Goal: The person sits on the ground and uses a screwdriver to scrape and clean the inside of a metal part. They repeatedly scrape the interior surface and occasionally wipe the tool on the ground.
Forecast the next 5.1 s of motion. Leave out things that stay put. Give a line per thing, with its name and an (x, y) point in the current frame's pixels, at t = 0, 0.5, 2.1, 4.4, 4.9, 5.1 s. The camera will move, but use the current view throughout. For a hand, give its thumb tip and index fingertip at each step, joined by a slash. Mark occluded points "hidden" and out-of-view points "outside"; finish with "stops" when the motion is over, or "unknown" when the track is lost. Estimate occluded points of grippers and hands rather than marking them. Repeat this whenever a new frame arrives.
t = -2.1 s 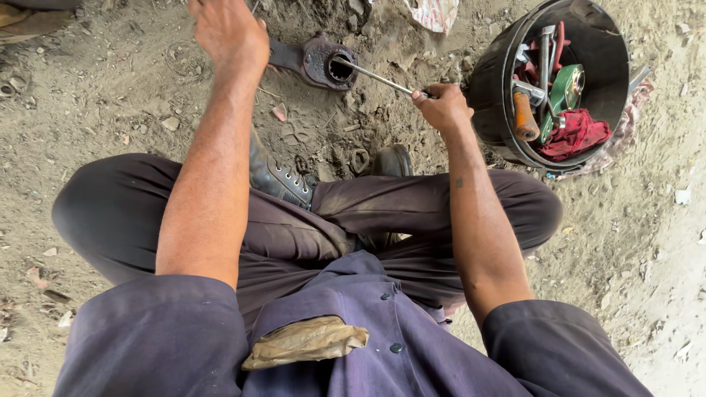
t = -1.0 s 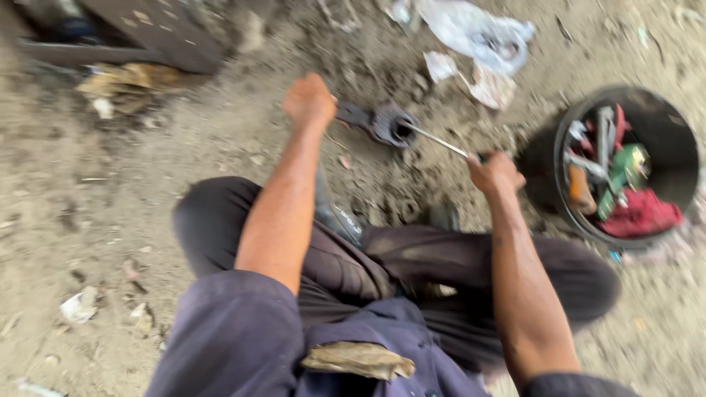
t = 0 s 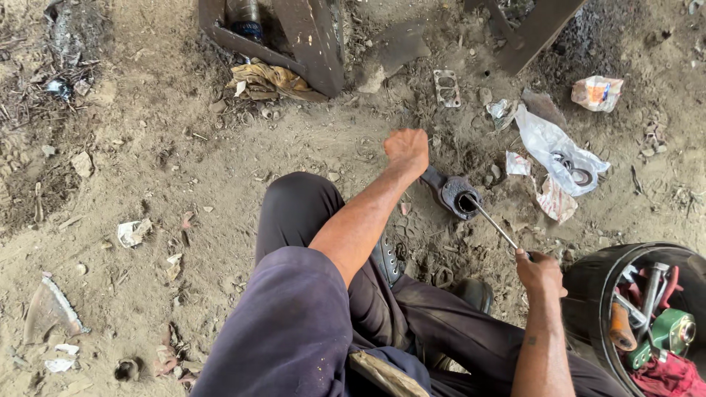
rusty metal lever with splined hole: (443, 186) (451, 189) (429, 177) (475, 175) (512, 202) (519, 204)
green-handled screwdriver: (510, 240) (516, 244) (496, 235) (543, 225) (589, 230) (615, 236)
left hand: (413, 149)/(409, 152) (424, 153)/(417, 154) (406, 144)/(387, 144) (479, 141)/(466, 133) (523, 185)/(516, 179) (531, 193)/(527, 187)
right hand: (518, 251)/(532, 253) (524, 256)/(539, 258) (506, 243)/(516, 248) (542, 228)/(541, 216) (622, 240)/(612, 234) (653, 256)/(639, 248)

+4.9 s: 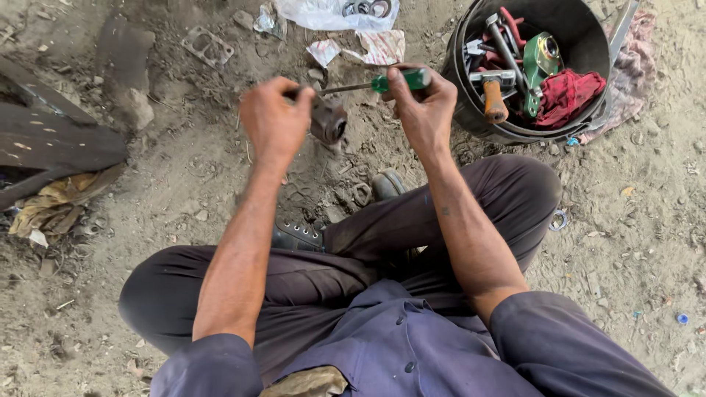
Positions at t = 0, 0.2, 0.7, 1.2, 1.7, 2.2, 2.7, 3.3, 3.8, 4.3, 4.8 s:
rusty metal lever with splined hole: (320, 114) (322, 113) (278, 121) (266, 119) (263, 117) (264, 113) (264, 114) (263, 118) (262, 121) (262, 119) (250, 118)
green-handled screwdriver: (373, 85) (390, 72) (384, 95) (368, 102) (360, 99) (356, 113) (333, 141) (339, 152) (334, 148) (328, 142) (319, 148)
left hand: (311, 93)/(302, 94) (320, 95)/(312, 95) (270, 103)/(261, 101) (241, 98)/(232, 88) (236, 91)/(231, 82) (244, 92)/(237, 81) (249, 86)/(239, 81) (240, 90)/(233, 85) (240, 91)/(232, 87) (242, 93)/(230, 90) (218, 93)/(206, 84)
right hand: (395, 71)/(392, 69) (421, 62)/(415, 61) (404, 77)/(403, 75) (399, 85)/(392, 85) (393, 84)/(384, 84) (352, 107)/(346, 108) (325, 134)/(318, 126) (334, 144)/(327, 134) (330, 144)/(321, 137) (322, 143)/(313, 135) (312, 147)/(305, 137)

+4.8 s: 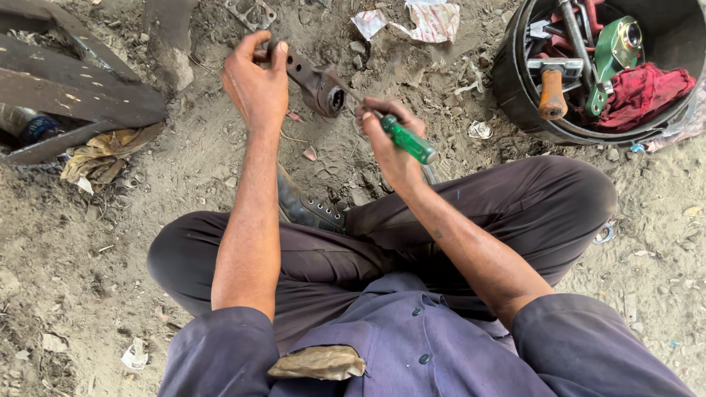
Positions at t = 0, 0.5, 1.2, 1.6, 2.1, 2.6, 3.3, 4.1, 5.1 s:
rusty metal lever with splined hole: (309, 78) (313, 79) (313, 81) (313, 82) (312, 83) (314, 85) (311, 83) (310, 84) (318, 90)
green-handled screwdriver: (378, 117) (372, 120) (361, 141) (361, 137) (365, 136) (366, 129) (375, 118) (365, 134) (395, 105)
left hand: (281, 48)/(270, 37) (281, 50)/(273, 41) (283, 53)/(278, 51) (278, 53)/(274, 55) (278, 55)/(273, 57) (281, 56)/(275, 58) (277, 57)/(272, 59) (276, 56)/(271, 57) (302, 63)/(296, 57)
right hand: (371, 115)/(366, 103) (363, 112)/(359, 98) (354, 124)/(349, 114) (353, 119)/(349, 109) (352, 120)/(345, 111) (358, 116)/(350, 107) (362, 109)/(350, 104) (357, 113)/(346, 105) (392, 96)/(384, 98)

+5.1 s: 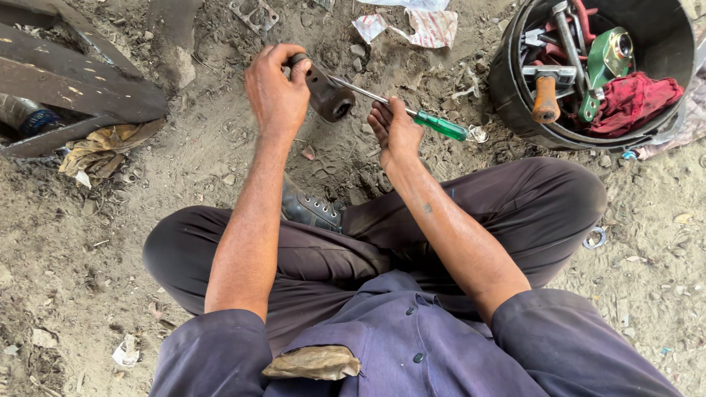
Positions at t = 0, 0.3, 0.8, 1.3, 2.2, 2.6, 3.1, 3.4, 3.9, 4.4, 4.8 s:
rusty metal lever with splined hole: (322, 90) (313, 84) (303, 83) (304, 84) (319, 85) (319, 85) (319, 84) (324, 84) (327, 87) (330, 84) (338, 85)
green-handled screwdriver: (397, 108) (400, 127) (394, 109) (380, 112) (377, 120) (378, 121) (382, 118) (385, 120) (402, 104) (402, 110) (410, 104)
left hand: (306, 64)/(301, 58) (283, 55)/(278, 50) (262, 57)/(256, 54) (264, 57)/(259, 57) (301, 57)/(293, 52) (303, 53)/(295, 51) (302, 51)/(296, 50) (310, 51)/(304, 50) (303, 52)/(298, 52) (313, 66)/(312, 46) (342, 68)/(328, 50)
right hand: (394, 99)/(387, 101) (394, 113)/(386, 114) (381, 99)/(378, 88) (369, 102)/(364, 93) (366, 113)/(361, 107) (367, 115)/(362, 108) (371, 112)/(366, 105) (374, 114)/(370, 107) (390, 92)/(385, 85) (387, 98)/(380, 91) (396, 92)/(390, 85)

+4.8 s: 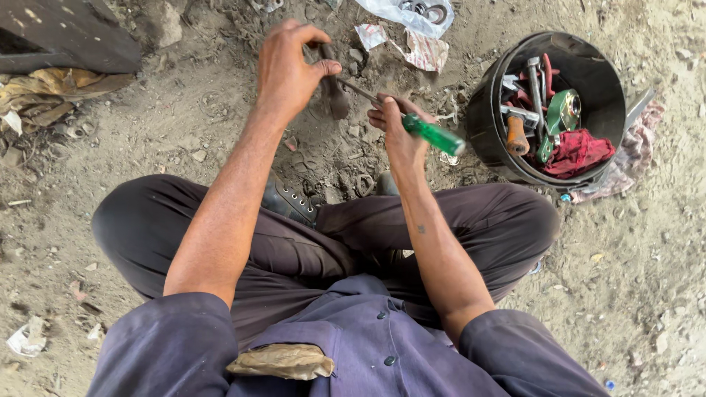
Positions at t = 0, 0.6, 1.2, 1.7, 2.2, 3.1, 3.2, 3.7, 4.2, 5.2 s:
rusty metal lever with splined hole: (332, 83) (312, 80) (310, 78) (308, 75) (308, 76) (304, 77) (303, 77) (300, 77) (304, 79) (319, 82)
green-handled screwdriver: (398, 116) (379, 116) (382, 121) (365, 126) (363, 128) (372, 132) (375, 127) (375, 134) (380, 130) (371, 132)
left hand: (339, 67)/(329, 46) (300, 41)/(269, 48) (294, 44)/(274, 55) (281, 44)/(270, 54) (282, 43)/(270, 55) (278, 42)/(263, 55) (274, 42)/(260, 56) (272, 43)/(259, 56) (274, 41)/(262, 55) (314, 52)/(290, 61)
right hand: (387, 102)/(382, 94) (370, 104)/(367, 92) (375, 105)/(370, 96) (359, 112)/(354, 104) (359, 114)/(354, 106) (364, 116)/(360, 108) (369, 113)/(365, 105) (368, 117)/(364, 110) (373, 112)/(369, 105) (361, 109)/(359, 103)

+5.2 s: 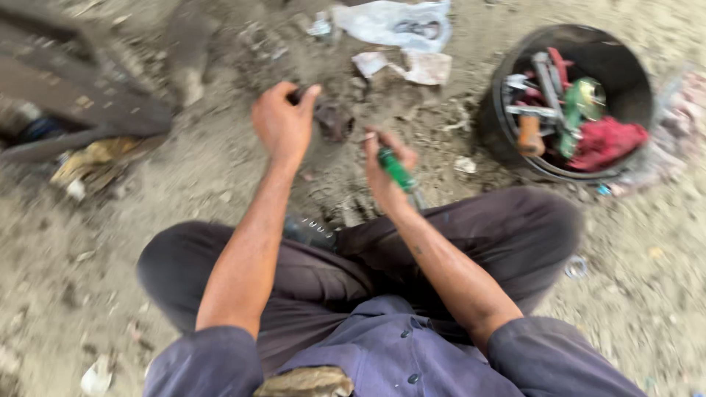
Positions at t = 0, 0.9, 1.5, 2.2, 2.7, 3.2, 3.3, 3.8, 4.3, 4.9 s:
rusty metal lever with splined hole: (324, 115) (326, 114) (335, 141) (339, 127) (329, 128) stops
green-handled screwdriver: (381, 152) (371, 137) (377, 138) (368, 140) (354, 201) (378, 177) (379, 173) (396, 179) stops
left hand: (318, 89)/(298, 100) (311, 100)/(299, 103) (326, 115)/(315, 107) (336, 99)/(318, 108) (340, 156)/(350, 170) (367, 157)/(368, 165) (362, 164)/(358, 155) (425, 199)/(411, 193) (421, 183)/(412, 188) (430, 189)/(414, 193)
right hand: (368, 132)/(366, 127) (371, 133)/(368, 122) (372, 129)/(367, 121) (358, 132)/(358, 120) (346, 234)/(354, 183) (379, 211)/(386, 169) (383, 207)/(387, 168) (408, 210)/(414, 188) (410, 201)/(413, 190) (412, 205)/(414, 190)

